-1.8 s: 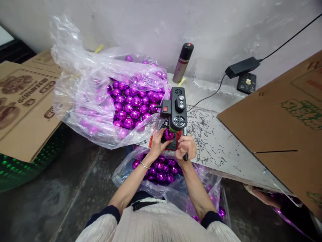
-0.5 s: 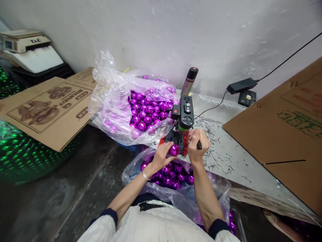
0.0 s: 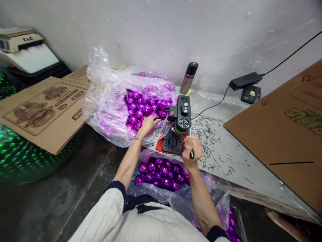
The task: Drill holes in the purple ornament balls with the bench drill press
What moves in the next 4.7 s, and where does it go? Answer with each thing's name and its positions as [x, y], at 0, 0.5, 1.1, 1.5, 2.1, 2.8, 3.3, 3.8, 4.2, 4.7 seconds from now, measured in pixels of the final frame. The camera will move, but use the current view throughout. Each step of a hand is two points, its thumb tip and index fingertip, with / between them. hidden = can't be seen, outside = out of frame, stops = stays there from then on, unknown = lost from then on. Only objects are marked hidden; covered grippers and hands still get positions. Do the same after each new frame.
drill press lever handle: [192, 154] [192, 154] [197, 150] [195, 152] [193, 154] [189, 155] [198, 150] [192, 155] [192, 154] [198, 150]
purple ornament ball: hidden [150, 120] [167, 137] [171, 137] [175, 139] [175, 138] [174, 143] hidden hidden hidden
purple ornament ball: hidden hidden hidden hidden hidden hidden hidden hidden [145, 117] [167, 139]
left hand: [160, 120]/[159, 118] [155, 123]/[150, 115] [169, 138]/[164, 133] [173, 141]/[169, 133] [178, 145]/[173, 133] [178, 145]/[173, 133] [177, 154]/[173, 139] [148, 121]/[146, 118] [148, 118]/[144, 115] [171, 141]/[166, 134]

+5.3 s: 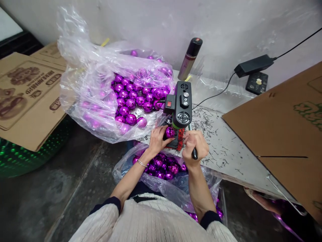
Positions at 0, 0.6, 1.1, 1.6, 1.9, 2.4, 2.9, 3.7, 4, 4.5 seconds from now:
drill press lever handle: [194, 153] [186, 155] [186, 154] [187, 155] [190, 155] [188, 154] stops
purple ornament ball: [170, 132] [171, 133] [171, 132] [172, 133] [164, 159] hidden hidden hidden hidden hidden
purple ornament ball: [142, 122] [142, 122] [142, 122] [142, 122] [142, 122] [146, 122] [141, 118] [162, 131] [166, 129] [166, 128]
left hand: [174, 139]/[169, 126] [174, 138]/[170, 126] [175, 137]/[170, 126] [175, 137]/[171, 125] [172, 165]/[167, 142] [144, 127]/[151, 119] [138, 114]/[140, 112] [161, 129]/[159, 126] [169, 133]/[163, 124] [169, 134]/[165, 123]
right hand: [190, 137]/[183, 144] [184, 144]/[178, 146] [184, 144]/[178, 146] [186, 141]/[180, 146] [189, 139]/[182, 146] [187, 141]/[180, 147] stops

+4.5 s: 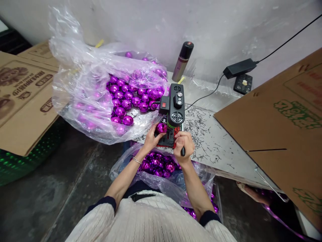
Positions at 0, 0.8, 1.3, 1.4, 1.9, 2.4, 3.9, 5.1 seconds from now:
drill press lever handle: [183, 151] [183, 150] [190, 148] [191, 147] [191, 147] [182, 151] [184, 150] [188, 148]
purple ornament ball: [162, 128] [163, 130] [160, 127] [161, 127] [167, 132] [167, 132] hidden hidden
purple ornament ball: [128, 120] [128, 120] [128, 120] [128, 120] [128, 120] [128, 120] [129, 120] [164, 133]
left hand: [165, 133]/[160, 122] [167, 136]/[161, 125] [162, 131]/[158, 122] [162, 132]/[159, 122] [169, 137]/[166, 126] [169, 137]/[165, 126] [134, 122]/[132, 115] [166, 138]/[163, 127]
right hand: [179, 138]/[174, 143] [180, 138]/[174, 143] [185, 133]/[179, 141] [186, 132]/[179, 140] [186, 133]/[178, 140] [178, 141]/[174, 143] [182, 137]/[176, 144] [184, 134]/[178, 141]

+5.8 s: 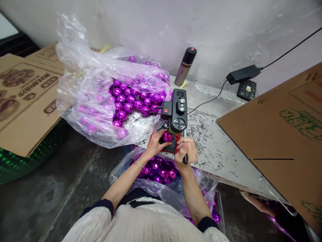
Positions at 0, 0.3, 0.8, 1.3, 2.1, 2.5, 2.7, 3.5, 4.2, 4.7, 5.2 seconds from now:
drill press lever handle: [185, 159] [183, 159] [186, 158] [187, 158] [195, 152] [193, 155] [193, 156] [191, 158] [183, 159] [182, 157] [192, 152]
purple ornament ball: [145, 111] [145, 111] [145, 111] [145, 111] [150, 130] [165, 136] [166, 136] [168, 136] [168, 136] [168, 135] [163, 139]
left hand: [171, 143]/[167, 130] [171, 143]/[167, 130] [171, 142]/[167, 129] [155, 150]/[156, 138] [151, 132]/[149, 124] [168, 141]/[163, 131] [169, 142]/[164, 131] [171, 142]/[167, 129] [170, 143]/[167, 130] [170, 141]/[166, 129] [168, 148]/[162, 134]
right hand: [183, 145]/[176, 149] [181, 148]/[175, 149] [184, 145]/[178, 150] [185, 143]/[178, 150] [190, 137]/[183, 148] [188, 138]/[181, 147] [188, 139]/[181, 147] [187, 142]/[180, 149] [180, 149]/[176, 150] [179, 149]/[174, 149] [189, 140]/[182, 148]

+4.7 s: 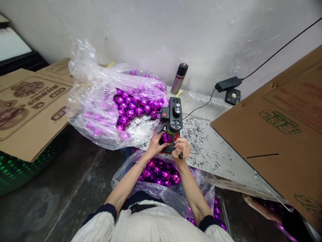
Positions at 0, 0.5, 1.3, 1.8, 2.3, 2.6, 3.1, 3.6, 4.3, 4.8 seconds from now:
drill press lever handle: [181, 155] [189, 147] [184, 153] [184, 153] [185, 153] [185, 153] [183, 154] [182, 155] [189, 149] [184, 153]
purple ornament ball: [124, 120] [124, 120] [131, 125] [137, 128] [158, 134] [165, 138] [167, 138] [167, 139] [166, 139] hidden
left hand: [169, 144]/[166, 133] [168, 150]/[162, 137] [131, 124]/[127, 118] [134, 126]/[134, 121] [160, 135]/[156, 129] [167, 142]/[163, 132] [170, 144]/[165, 133] [170, 144]/[165, 133] [170, 145]/[164, 133] [142, 133]/[142, 126]
right hand: [177, 147]/[173, 148] [186, 136]/[180, 144] [182, 140]/[177, 148] [182, 141]/[176, 148] [182, 141]/[177, 147] [182, 141]/[176, 147] [180, 143]/[175, 147] [179, 146]/[174, 148] [185, 138]/[179, 146] [182, 142]/[176, 148]

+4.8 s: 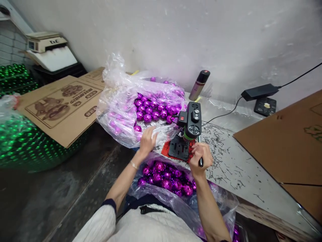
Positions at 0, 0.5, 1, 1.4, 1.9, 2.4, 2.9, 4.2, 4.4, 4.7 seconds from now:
drill press lever handle: [201, 161] [200, 162] [201, 162] [200, 162] [200, 162] [197, 163] [198, 163] [204, 160] [210, 155] [209, 156]
purple ornament ball: [147, 118] [149, 116] [167, 142] [179, 144] [182, 145] [182, 145] [182, 144] hidden hidden hidden
purple ornament ball: hidden hidden [162, 120] [162, 120] [162, 120] [162, 120] [162, 120] [164, 131] [172, 142] [181, 144]
left hand: [157, 135]/[157, 129] [152, 118]/[149, 111] [169, 140]/[166, 133] [182, 149]/[178, 138] [184, 150]/[181, 138] [184, 151]/[181, 138] [185, 150]/[181, 138] [161, 129]/[162, 124] [176, 144]/[170, 135] [184, 150]/[178, 139]
right hand: [199, 149]/[191, 154] [197, 149]/[191, 155] [198, 148]/[192, 154] [198, 149]/[191, 153] [198, 150]/[192, 154] [196, 153]/[189, 155] [197, 152]/[191, 155] [201, 145]/[195, 152] [204, 140]/[197, 148] [203, 141]/[197, 148]

